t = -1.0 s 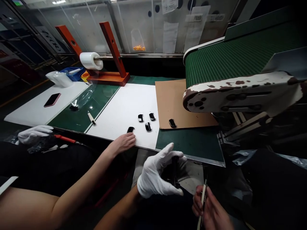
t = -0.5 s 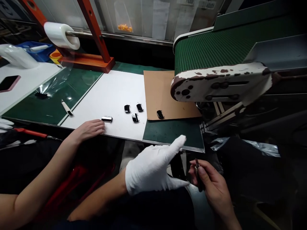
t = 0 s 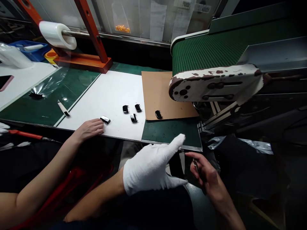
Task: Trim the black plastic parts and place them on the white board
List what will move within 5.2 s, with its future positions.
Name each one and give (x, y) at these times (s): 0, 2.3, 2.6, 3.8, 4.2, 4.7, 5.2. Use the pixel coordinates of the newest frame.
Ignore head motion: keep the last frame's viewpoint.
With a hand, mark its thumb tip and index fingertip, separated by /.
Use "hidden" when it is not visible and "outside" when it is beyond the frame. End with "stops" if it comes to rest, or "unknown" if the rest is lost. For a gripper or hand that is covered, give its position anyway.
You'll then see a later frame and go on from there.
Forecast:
black plastic part: (176, 165) (127, 130) stops
black plastic part: (158, 114) (159, 115) (160, 116) (199, 161) (200, 161) (198, 160) (194, 157)
left hand: (183, 181)/(184, 135) (162, 114)/(161, 108) (166, 120)/(163, 107) (207, 185)/(198, 128) (207, 184)/(199, 130) (209, 185)/(194, 129) (206, 180)/(189, 129)

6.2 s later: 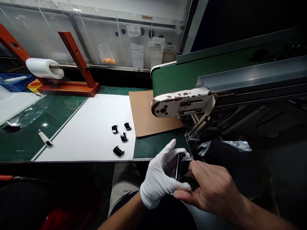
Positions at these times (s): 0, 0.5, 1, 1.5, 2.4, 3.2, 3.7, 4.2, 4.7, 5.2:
black plastic part: (118, 151) (118, 151) (118, 151) (118, 151) (118, 151) (120, 153) (150, 171) (161, 183) (163, 186) (162, 182)
black plastic part: (179, 167) (181, 171) (173, 169) (168, 171) (110, 153) (103, 151) stops
white-handled trimming knife: hidden (208, 186) (198, 183) (189, 182) (162, 196) (168, 189) (168, 182) hidden hidden hidden
left hand: (194, 194)/(175, 140) (193, 194)/(177, 140) (183, 188)/(172, 141) (179, 187)/(161, 143) (120, 157)/(108, 140) (125, 155)/(119, 140) (156, 180)/(146, 145) (170, 207)/(155, 150) (175, 212)/(157, 152) (174, 210)/(156, 151)
right hand: (175, 195)/(190, 180) (188, 185)/(186, 183) (182, 178)/(181, 186) (179, 177)/(177, 187) (166, 172)/(159, 175) (171, 174)/(162, 184) (167, 175)/(162, 182) (157, 221)/(172, 187) (161, 228)/(171, 187) (159, 216)/(169, 185)

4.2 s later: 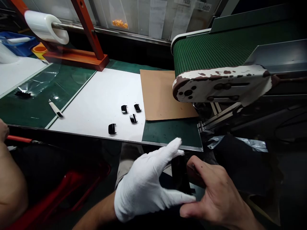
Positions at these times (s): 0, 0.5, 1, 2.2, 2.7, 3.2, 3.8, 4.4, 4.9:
black plastic part: (180, 174) (184, 178) (182, 174) (176, 165) (137, 153) (149, 155) (142, 151) (153, 165) (154, 169)
white-handled trimming knife: hidden hidden hidden (192, 173) (173, 173) (171, 170) (177, 179) (191, 183) (191, 194)
left hand: (191, 201)/(183, 138) (198, 208)/(187, 141) (197, 206)/(185, 141) (185, 183)/(178, 139) (147, 158)/(145, 131) (158, 167)/(154, 134) (147, 160)/(148, 132) (159, 191)/(158, 138) (163, 193)/(165, 143)
right hand: (179, 216)/(193, 180) (189, 229)/(191, 180) (189, 217)/(187, 177) (195, 195)/(183, 177) (163, 161)/(164, 169) (164, 164)/(155, 153) (168, 166)/(168, 171) (168, 189)/(171, 165) (164, 191)/(168, 171)

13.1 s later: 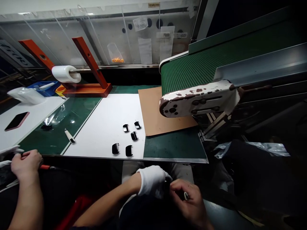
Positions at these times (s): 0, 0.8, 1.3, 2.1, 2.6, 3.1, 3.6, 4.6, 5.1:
white-handled trimming knife: (185, 195) (196, 180) (193, 185) hidden hidden (214, 179) (243, 185) hidden hidden
black plastic part: (166, 184) (175, 175) (172, 176) hidden hidden (174, 175) (174, 165) (187, 190) (191, 193)
left hand: (167, 195)/(169, 184) (180, 196)/(179, 153) (178, 183)/(179, 158) (177, 195)/(179, 181) (181, 190)/(183, 177) (180, 186)/(180, 170) (187, 183)/(177, 147) (206, 220)/(189, 162) (213, 227)/(194, 163)
right hand: (173, 188)/(175, 195) (188, 173)/(184, 174) (191, 166)/(180, 170) unknown

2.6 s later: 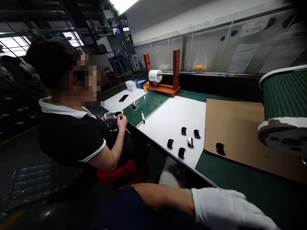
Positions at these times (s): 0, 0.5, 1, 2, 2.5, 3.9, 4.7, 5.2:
black plastic part: hidden (242, 216) (270, 208) outside outside outside outside outside
left hand: outside outside/(257, 219) outside/(284, 190) outside outside outside outside outside

